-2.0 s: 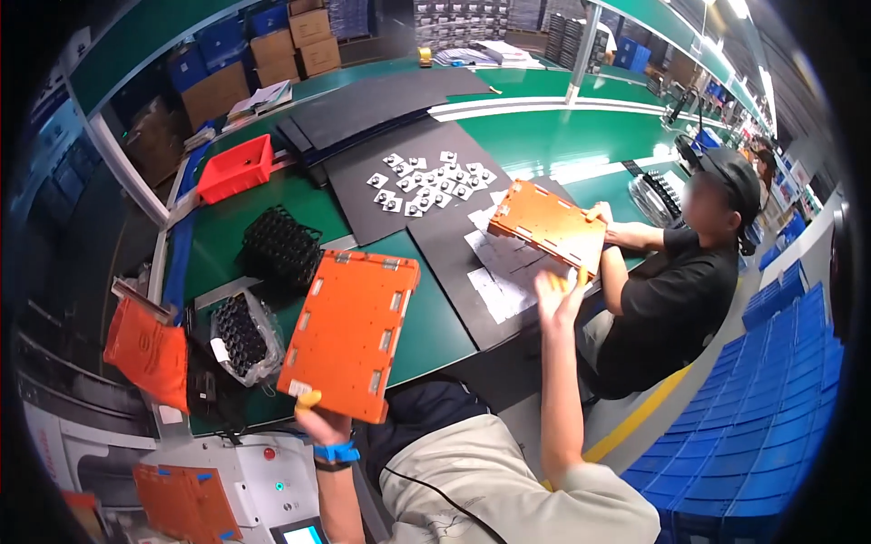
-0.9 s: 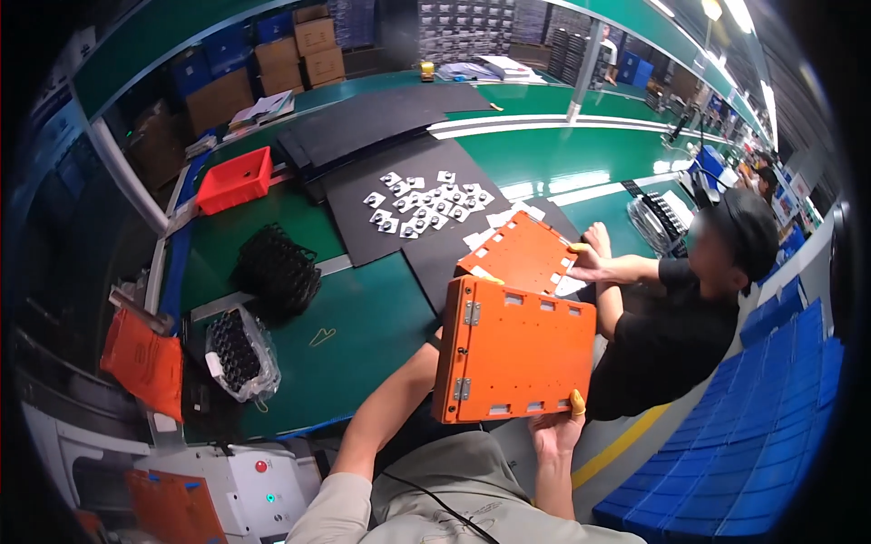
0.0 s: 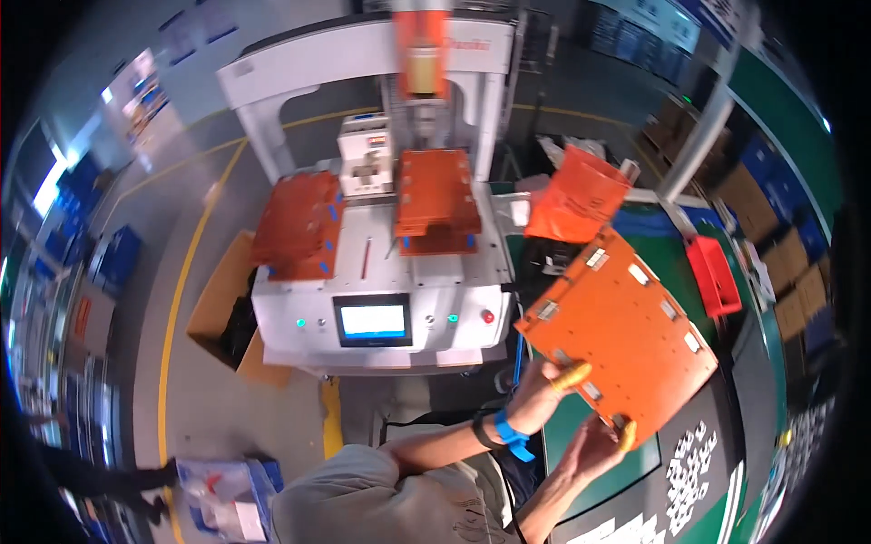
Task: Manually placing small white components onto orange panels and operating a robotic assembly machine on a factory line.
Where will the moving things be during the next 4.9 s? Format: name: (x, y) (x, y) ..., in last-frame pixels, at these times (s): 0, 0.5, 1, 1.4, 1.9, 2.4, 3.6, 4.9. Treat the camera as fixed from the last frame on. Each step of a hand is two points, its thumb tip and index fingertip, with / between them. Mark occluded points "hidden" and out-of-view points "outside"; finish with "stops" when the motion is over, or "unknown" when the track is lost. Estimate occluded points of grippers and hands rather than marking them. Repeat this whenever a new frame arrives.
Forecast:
orange hinged fixture panel: (616, 333) (375, 329) (417, 290) (450, 290) (387, 222) (287, 220) (262, 264) (214, 443)
orange hinged fixture panel: (295, 220) (295, 220) (295, 220) (302, 216) (270, 236) (217, 381) (224, 438) outside
left hand: (580, 369)/(585, 354) (318, 330)/(322, 318) (274, 240)/(298, 258) (291, 230)/(294, 253) (254, 255)/(255, 235) (233, 428)/(223, 407) (243, 480)/(231, 457) outside
right hand: (633, 426)/(634, 407) (470, 360)/(447, 338) (486, 343)/(482, 313) (509, 345)/(506, 314) (446, 253)/(438, 229) (314, 213)/(314, 206) (277, 269)/(273, 267) (446, 397)/(458, 382)

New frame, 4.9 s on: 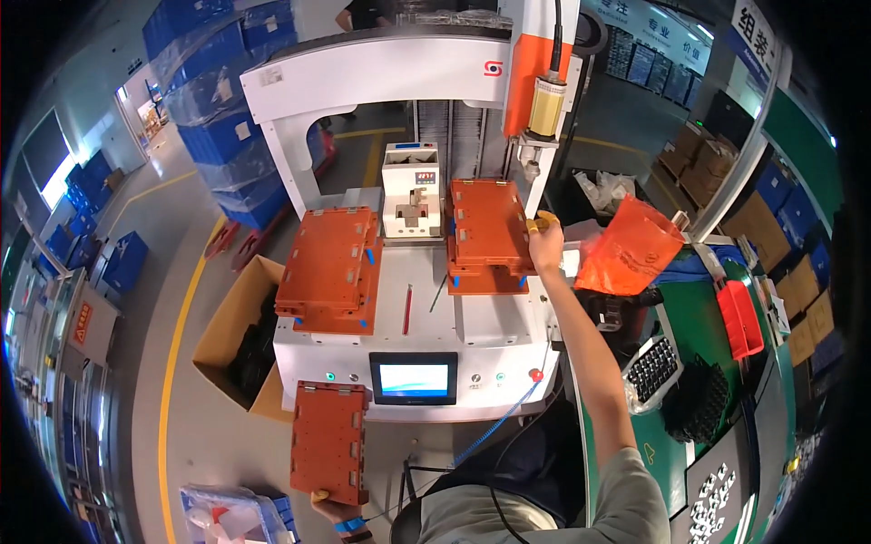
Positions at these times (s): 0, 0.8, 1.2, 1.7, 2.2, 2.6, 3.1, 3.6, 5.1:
orange hinged fixture panel: (328, 441) (348, 427) (347, 423) (352, 427) (371, 432) (447, 430) (501, 424) (511, 412) (588, 426)
left hand: (318, 489)/(313, 457) (337, 477)/(329, 442) (336, 474)/(330, 441) (335, 476)/(331, 447) (342, 481)/(346, 450) (391, 460)/(405, 438) (436, 440)/(459, 430) (443, 428)/(468, 419) (519, 444)/(539, 431)
right hand: (530, 220)/(536, 214) (519, 211)/(523, 220) (519, 213)/(530, 215) (497, 308)/(497, 308) (481, 413)/(497, 384) (481, 410)/(487, 385) (491, 420)/(498, 399) (531, 435)/(536, 424) (555, 487)/(558, 479)

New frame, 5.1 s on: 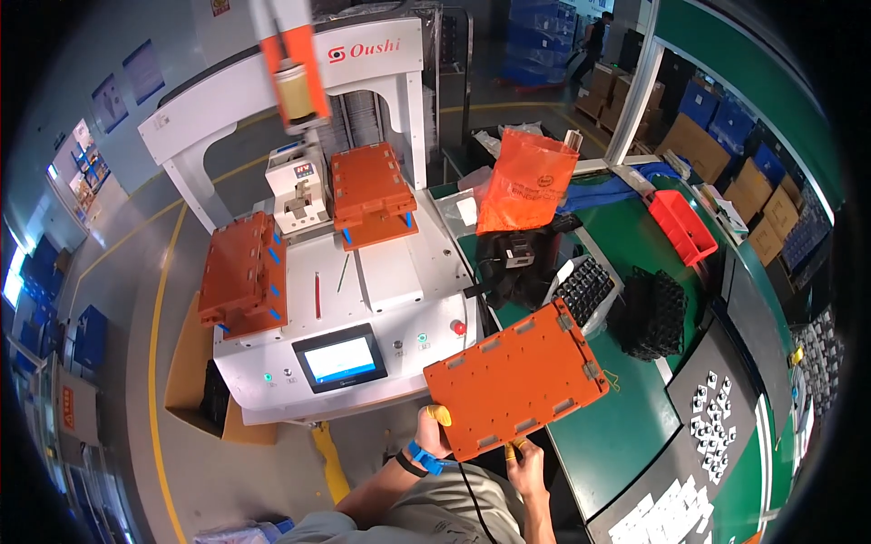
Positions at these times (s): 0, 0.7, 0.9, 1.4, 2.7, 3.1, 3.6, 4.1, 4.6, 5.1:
orange hinged fixture panel: (516, 379) (584, 420) (609, 416) (624, 423) (640, 431) (661, 405) (662, 404) (654, 403) (660, 401) (655, 412)
left hand: (444, 412)/(464, 395) (529, 425)/(541, 420) (562, 431)/(580, 424) (574, 429)/(579, 412) (573, 448)/(581, 423) (353, 363)/(320, 356) (298, 368)/(267, 371) (515, 370)/(519, 350) (610, 413)/(613, 395) (610, 422)/(615, 405)
right hand: (508, 447)/(509, 438) (564, 495)/(577, 490) (542, 477)/(580, 444) (595, 472)/(620, 435) (711, 423)/(730, 404) (754, 373)/(761, 363) (753, 374)/(756, 362) (732, 394)/(734, 386) (722, 382)/(722, 376) (709, 401)/(717, 399)

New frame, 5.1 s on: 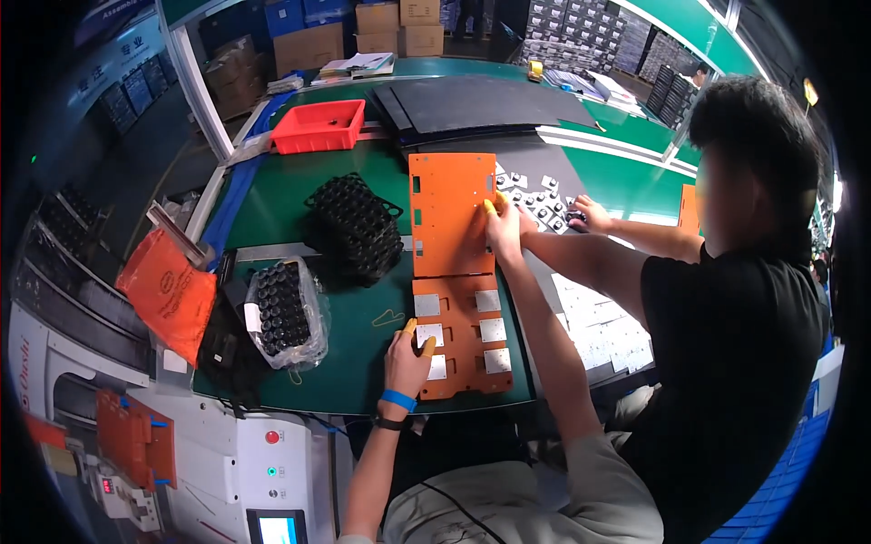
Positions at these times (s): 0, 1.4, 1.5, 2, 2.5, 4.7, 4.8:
small white square component: (429, 335) (429, 335) (429, 335) (429, 335) (429, 335) (432, 320) (437, 319)
small white square component: (427, 305) (432, 303) (429, 304) (433, 302) (426, 296) (468, 286) (473, 286)
left hand: (433, 338)/(419, 322) (422, 300)/(412, 307) (419, 302)/(411, 306) (419, 296)/(413, 301) (414, 285)/(406, 294) (446, 293)/(460, 306) (450, 293)/(462, 307)
right hand: (488, 205)/(494, 192) (501, 296)/(507, 304) (501, 297)/(505, 303) (502, 293)/(503, 303) (490, 287)/(495, 294) (569, 199)/(569, 201) (571, 199)/(571, 202)

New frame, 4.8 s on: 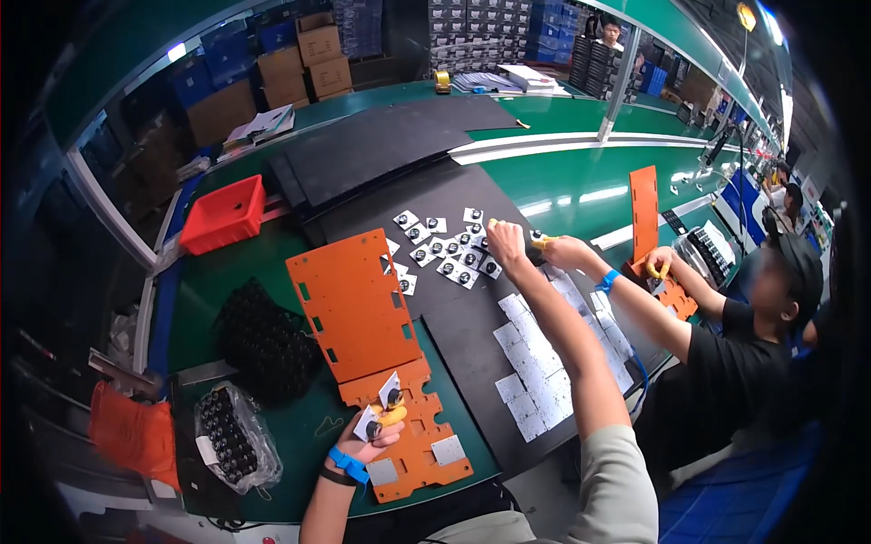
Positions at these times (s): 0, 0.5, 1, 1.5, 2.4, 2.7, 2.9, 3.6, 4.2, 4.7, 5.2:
small white square component: (382, 472) (382, 472) (382, 472) (382, 472) (382, 472) (382, 472) (380, 473) (375, 434) (434, 470) (491, 425) (499, 374)
small white square component: (446, 450) (446, 450) (446, 450) (446, 450) (446, 450) (446, 450) (444, 450) (442, 288) hidden hidden hidden
left hand: (371, 399)/(390, 407) (427, 447)/(436, 459) (451, 485)/(438, 489) (372, 473)/(393, 490) (329, 454)/(340, 461) (372, 471)/(359, 476) (374, 468)/(365, 472) (375, 436)/(378, 450) (420, 447)/(427, 463) (426, 474)/(398, 434) (434, 485)/(400, 429)
right hand: (493, 230)/(494, 233) (411, 465)/(426, 451) (440, 511)/(444, 496) (466, 316)/(468, 318) (406, 254)/(418, 256) (444, 396)/(472, 399) (454, 441)/(465, 441) (447, 295)/(447, 289) (449, 464)/(455, 455) (502, 419)/(499, 414) (515, 375)/(506, 378)

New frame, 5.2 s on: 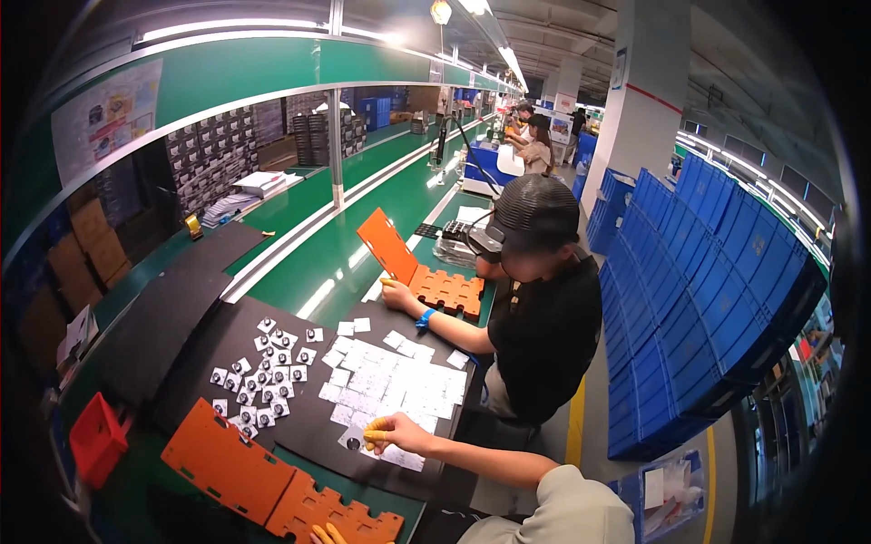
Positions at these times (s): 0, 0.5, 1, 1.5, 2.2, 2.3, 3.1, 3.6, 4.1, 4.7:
small white square component: (352, 441) (301, 338) hidden hidden hidden hidden hidden hidden hidden hidden
bunch of white components with black lenses: hidden hidden (280, 338) (274, 336) (285, 309) (288, 304) (271, 290) stops
bunch of white components with black lenses: hidden hidden hidden hidden (304, 396) (304, 396) (292, 396) (300, 370) (310, 352) (300, 343)
left hand: (393, 542)/(328, 524) (397, 542)/(333, 523) (392, 543)/(330, 528) outside/(330, 525) (361, 541)/(337, 530) (359, 540)/(335, 529) outside/(332, 528) outside/(331, 527) unknown
right hand: (366, 433)/(363, 439) (317, 338)/(314, 342) (294, 323)/(301, 318) (265, 362)/(255, 344) (269, 311)/(270, 296) (272, 305)/(275, 294) (270, 433)/(243, 402) (264, 395)/(249, 368) (291, 374)/(290, 328) (276, 353)/(276, 322)

